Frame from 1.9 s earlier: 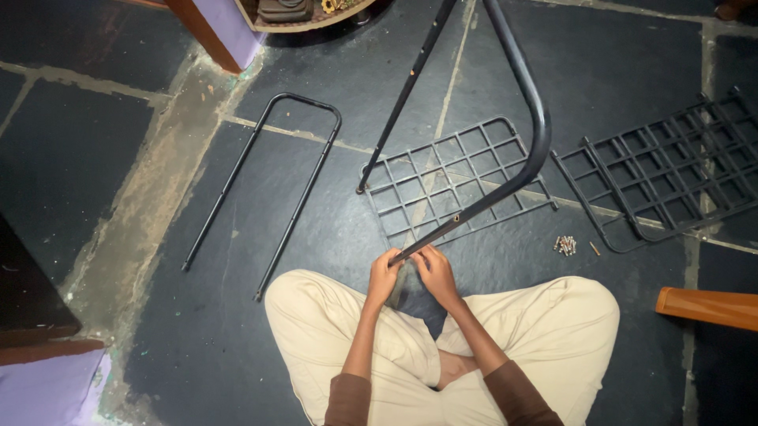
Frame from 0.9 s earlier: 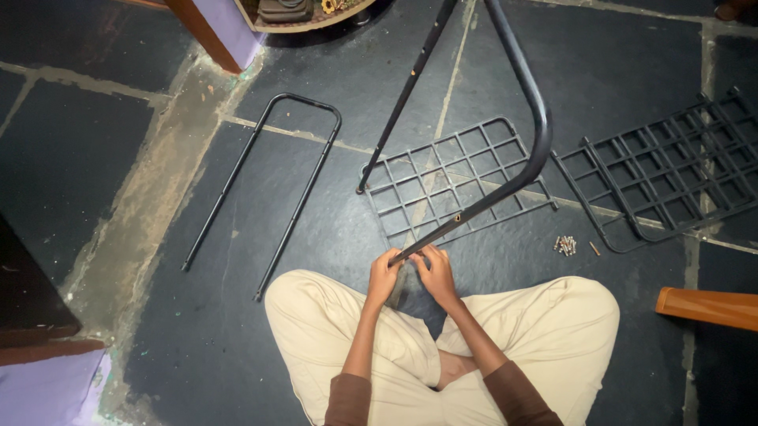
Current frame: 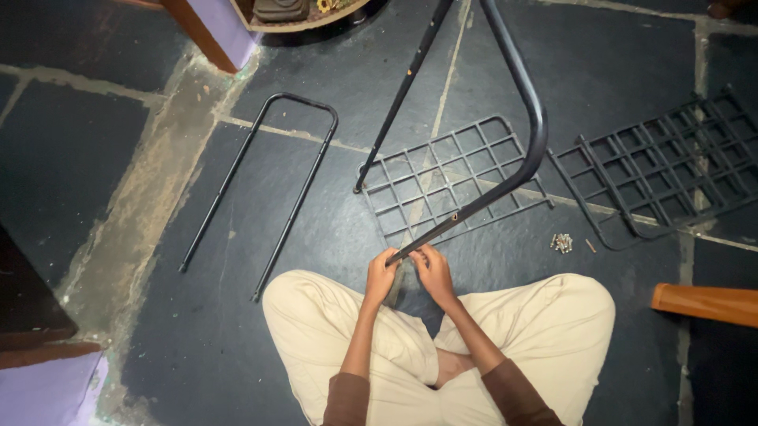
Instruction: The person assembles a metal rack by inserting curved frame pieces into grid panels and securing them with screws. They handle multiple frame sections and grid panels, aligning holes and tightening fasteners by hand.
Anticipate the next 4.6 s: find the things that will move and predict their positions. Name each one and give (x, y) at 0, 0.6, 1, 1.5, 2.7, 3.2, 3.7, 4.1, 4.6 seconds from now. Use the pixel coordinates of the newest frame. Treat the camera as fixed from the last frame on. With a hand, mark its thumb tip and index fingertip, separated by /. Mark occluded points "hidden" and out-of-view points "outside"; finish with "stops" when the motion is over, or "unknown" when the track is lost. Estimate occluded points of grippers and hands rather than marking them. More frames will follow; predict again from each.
black U-shaped metal tube frame: (501, 189) (497, 186) (493, 186) (494, 184) (500, 177) (501, 177) (502, 178) (497, 180) (485, 176)
right hand: (413, 253)/(413, 249) (411, 252)/(410, 251) (422, 245)/(418, 242) (415, 250)/(414, 244) (422, 241)/(419, 241) (418, 246)/(415, 238) (415, 246)/(414, 243) (430, 243)/(426, 240) (416, 244)/(412, 246)

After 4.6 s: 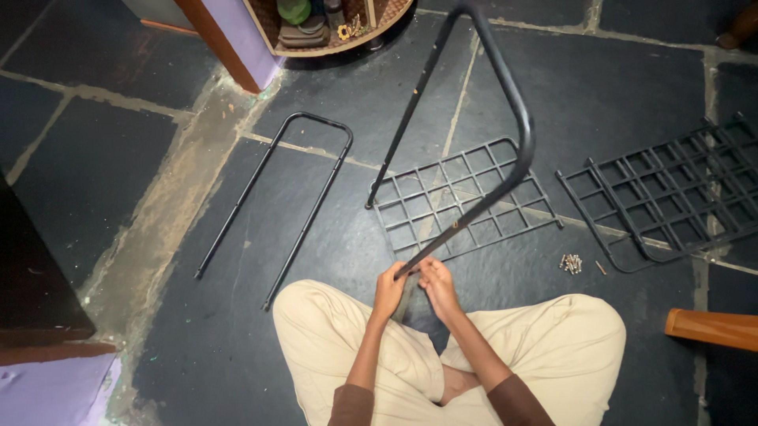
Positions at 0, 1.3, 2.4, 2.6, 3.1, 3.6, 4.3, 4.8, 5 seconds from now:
black U-shaped metal tube frame: (495, 196) (317, 215) (424, 132) (399, 133) (331, 150) (353, 204) (339, 251) (337, 256) (328, 263)
black grid shelf panel: (464, 201) (462, 202) (461, 218) (464, 221) (463, 214) (481, 191) (467, 177) (441, 193) (422, 201)
left hand: (406, 270)/(411, 267) (399, 261)/(408, 271) (414, 273)/(415, 281) (408, 275)/(419, 275) (391, 258)/(398, 262) (434, 264)/(442, 253) (468, 272)/(466, 253) (462, 284)/(442, 263) (437, 277)/(423, 257)
right hand: (425, 261)/(421, 263) (402, 278)/(401, 278) (401, 301)/(410, 280) (404, 304)/(417, 295) (395, 297)/(411, 293) (439, 281)/(440, 263) (479, 288)/(498, 273) (494, 296)/(491, 285) (494, 302)/(494, 294)

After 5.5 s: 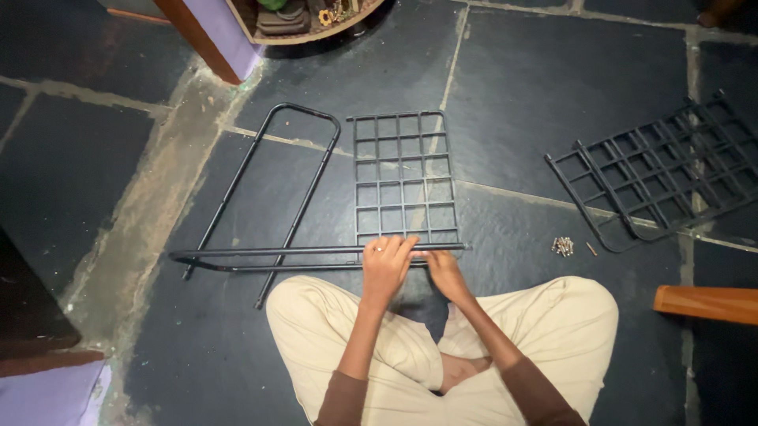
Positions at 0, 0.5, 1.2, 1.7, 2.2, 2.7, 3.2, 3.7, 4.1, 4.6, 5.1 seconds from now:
black U-shaped metal tube frame: (310, 251) (315, 251) (326, 242) (331, 246) (330, 257) (325, 257) (325, 258) (329, 257) (331, 256) stops
black grid shelf panel: (404, 180) (401, 179) (457, 149) (470, 140) (446, 143) (453, 144) (448, 148) (452, 148) (454, 148) (454, 142) (452, 126)
left hand: (418, 254)/(414, 238) (416, 258)/(430, 238) (420, 243)/(428, 229) (466, 247)/(461, 222) (467, 251)/(469, 226) (465, 250)/(469, 230) (465, 250)/(467, 230) (464, 250)/(469, 231) (465, 249)/(465, 232) (464, 252)/(469, 233) (458, 249)/(468, 227)
right hand: (427, 253)/(427, 252) (394, 253)/(397, 244) (455, 225)/(449, 234) (462, 228)/(455, 230) (455, 234)/(447, 231) (480, 228)/(473, 222) (478, 264)/(480, 260) (462, 265)/(466, 264) stops

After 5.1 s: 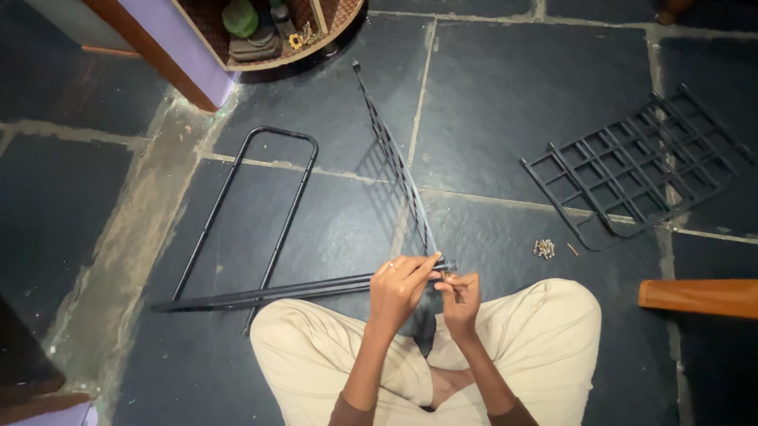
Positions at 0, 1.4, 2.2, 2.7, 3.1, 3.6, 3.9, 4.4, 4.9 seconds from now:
black U-shaped metal tube frame: (302, 288) (302, 290) (303, 289) (302, 290) (286, 299) (276, 311) (280, 315) (285, 329) (280, 332)
black grid shelf panel: (398, 166) (398, 166) (398, 169) (396, 170) (395, 184) (390, 200) (393, 202) (414, 219) (410, 218)
left hand: (431, 275)/(438, 253) (430, 265)/(435, 256) (426, 269)/(436, 256) (425, 277)/(439, 259) (413, 299)/(418, 281) (414, 324)/(410, 301) (424, 324)/(420, 301) (425, 363)/(425, 340) (423, 366)/(417, 346)
right hand: (443, 284)/(451, 283) (443, 287)/(452, 287) (440, 289)/(450, 286) (443, 276)/(448, 257) (423, 296)/(424, 285) (437, 312)/(433, 296) (464, 298)/(464, 290) (460, 293)/(459, 296) (459, 310)/(453, 307)

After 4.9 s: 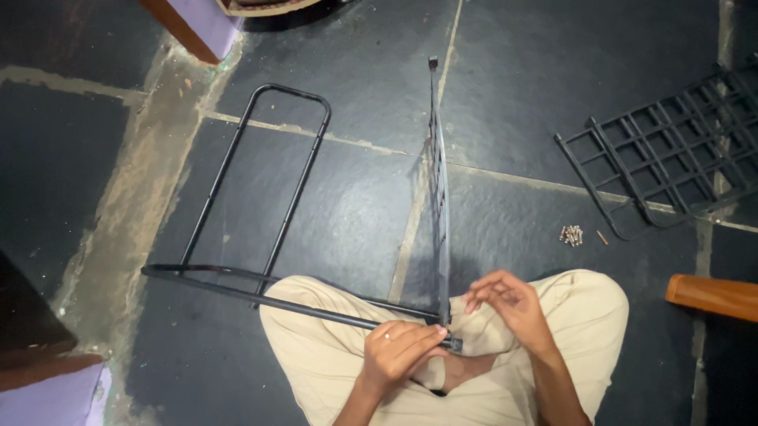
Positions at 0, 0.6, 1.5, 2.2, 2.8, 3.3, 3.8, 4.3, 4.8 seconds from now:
right hand: (483, 291)/(476, 287) (449, 321)/(448, 326) (443, 320)/(442, 318) (446, 305)/(453, 268) (434, 321)/(440, 287) (445, 322)/(451, 294) (439, 316)/(447, 292) (433, 322)/(438, 297) (435, 323)/(439, 300)

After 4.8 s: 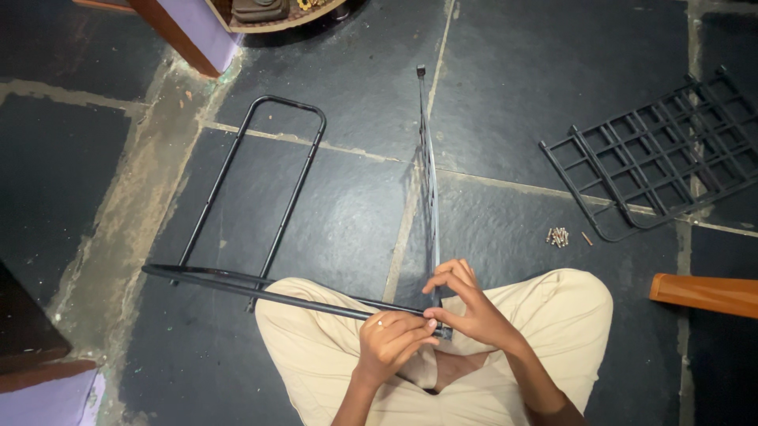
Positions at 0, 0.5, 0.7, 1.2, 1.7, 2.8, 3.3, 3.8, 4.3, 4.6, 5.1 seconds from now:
right hand: (429, 317)/(432, 295) (434, 318)/(437, 296) (436, 313)/(441, 293) (433, 315)/(435, 296) (438, 315)/(439, 296) (440, 316)/(438, 309) stops

